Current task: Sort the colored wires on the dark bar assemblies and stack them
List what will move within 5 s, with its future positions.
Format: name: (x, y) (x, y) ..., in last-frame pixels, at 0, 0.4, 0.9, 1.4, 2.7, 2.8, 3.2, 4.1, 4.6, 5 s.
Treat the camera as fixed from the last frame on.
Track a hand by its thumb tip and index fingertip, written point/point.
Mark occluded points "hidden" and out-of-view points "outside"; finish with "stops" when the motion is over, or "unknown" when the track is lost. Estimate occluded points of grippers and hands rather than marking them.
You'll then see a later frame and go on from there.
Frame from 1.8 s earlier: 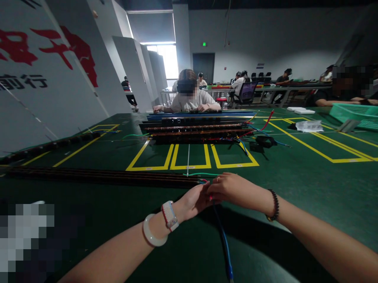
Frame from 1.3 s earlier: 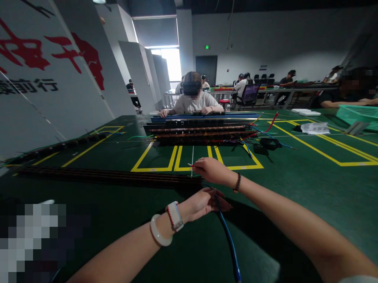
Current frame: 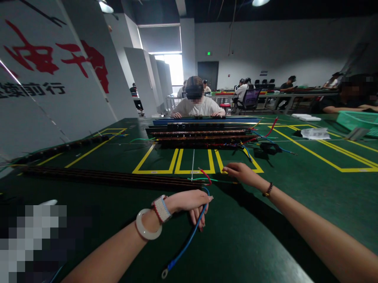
long dark bar assembly with colored wires: (112, 178) (99, 182) (102, 180) (109, 177) hidden hidden hidden (362, 187) (305, 148) (305, 148)
left hand: (216, 199)/(208, 212) (217, 208)/(211, 224) (221, 226)/(229, 213) unknown
right hand: (223, 169)/(225, 174) (180, 186)/(178, 175) (143, 195)/(153, 174) (146, 185)/(162, 172) unknown

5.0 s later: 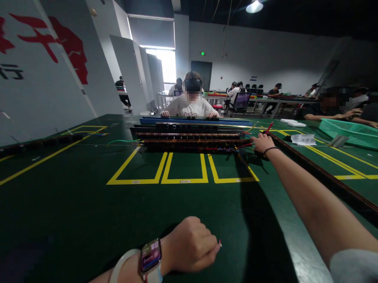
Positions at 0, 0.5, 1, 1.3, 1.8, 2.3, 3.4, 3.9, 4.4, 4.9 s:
dark bar assembly with red, green and blue wires: (196, 138) (197, 139) (204, 142) (209, 158) (195, 172) (124, 186) (104, 188) (105, 188) (105, 190) (104, 193)
left hand: (217, 250)/(207, 254) (216, 246)/(206, 251) (205, 205)/(208, 197) (199, 174)/(202, 154) (176, 177)/(185, 164) (117, 195)/(121, 180) (182, 196)/(183, 180) (181, 193)/(182, 180) (180, 198)/(182, 183) (195, 222)/(194, 222)
right hand: (256, 145)/(251, 139) (253, 146)/(249, 140) (267, 144)/(266, 137) (278, 166)/(272, 152) (271, 189)/(258, 166) (195, 193)/(183, 175) (197, 210)/(200, 174) (202, 199)/(201, 185) (204, 203)/(206, 202) (200, 217)/(205, 211)

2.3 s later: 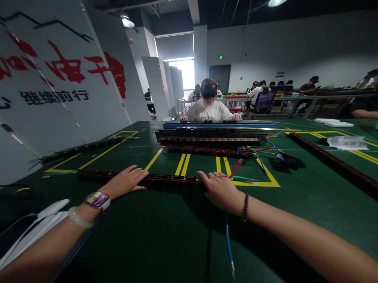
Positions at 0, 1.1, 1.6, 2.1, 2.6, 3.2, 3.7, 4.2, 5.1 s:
dark bar assembly with red, green and blue wires: (151, 180) (138, 179) (138, 180) (138, 180) (138, 182) (139, 182) (140, 184) stops
left hand: (146, 186)/(149, 174) (197, 192)/(198, 178) (196, 189)/(197, 178) (195, 194)/(198, 181) (207, 214)/(207, 215) (220, 203)/(229, 204) (219, 207)/(223, 206) (218, 206)/(224, 214) (217, 207)/(225, 209)
right hand: (209, 190)/(198, 174) (211, 207)/(214, 174) (216, 197)/(216, 185) (217, 201)/(220, 200) (213, 212)/(218, 208) (217, 210)/(216, 208) (220, 207)/(218, 211) (224, 191)/(222, 191) (231, 225)/(222, 226)

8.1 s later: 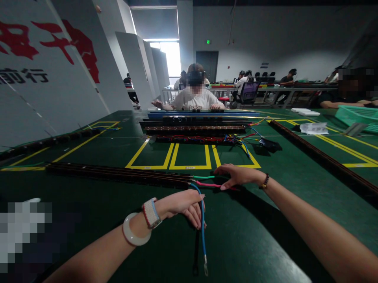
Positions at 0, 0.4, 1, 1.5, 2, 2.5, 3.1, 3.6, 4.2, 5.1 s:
left hand: (208, 194)/(205, 212) (210, 190)/(211, 198) (208, 185)/(214, 188) (208, 186)/(212, 189) (207, 188)/(210, 192) (205, 187)/(209, 194) (205, 188)/(210, 192) (203, 187)/(208, 194) (205, 189)/(209, 196) (202, 192)/(196, 205)
right hand: (222, 191)/(215, 174) (218, 202)/(225, 196) (206, 210)/(206, 204) (213, 198)/(210, 197) (213, 201)/(224, 202) (218, 172)/(223, 175) (219, 206)/(210, 196) (209, 175)/(206, 179) (177, 167)/(185, 173) (213, 177)/(216, 178)

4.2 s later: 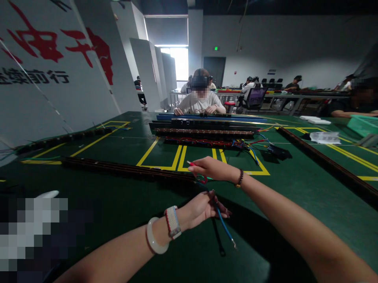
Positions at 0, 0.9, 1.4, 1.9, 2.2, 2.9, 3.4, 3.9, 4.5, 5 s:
left hand: (214, 192)/(218, 199) (212, 196)/(205, 208) (216, 190)/(212, 207) (214, 190)/(212, 208) (213, 190)/(215, 202) (216, 185)/(221, 199) (216, 187)/(220, 198) (218, 190)/(222, 194) stops
right hand: (190, 168)/(195, 175) (221, 181)/(224, 182) (218, 169)/(205, 177) (228, 193)/(217, 175) (229, 196)/(222, 185) (218, 208)/(221, 213) (220, 210)/(219, 203) unknown

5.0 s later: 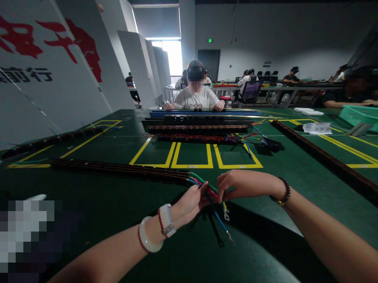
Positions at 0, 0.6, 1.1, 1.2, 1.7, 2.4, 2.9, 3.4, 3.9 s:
left hand: (208, 185)/(214, 189) (205, 184)/(208, 189) (206, 184)/(208, 189) (206, 183)/(209, 188) (204, 183)/(212, 186) (206, 185)/(211, 192) (207, 186)/(209, 191) (204, 195)/(198, 203) (206, 191)/(202, 199)
right hand: (223, 201)/(219, 207) (219, 160)/(217, 162) (219, 177)/(226, 188) (222, 194)/(223, 195) (213, 188)/(205, 188) (177, 162)/(184, 165) (215, 175)/(215, 170) (220, 173)/(215, 173) (225, 169)/(220, 169)

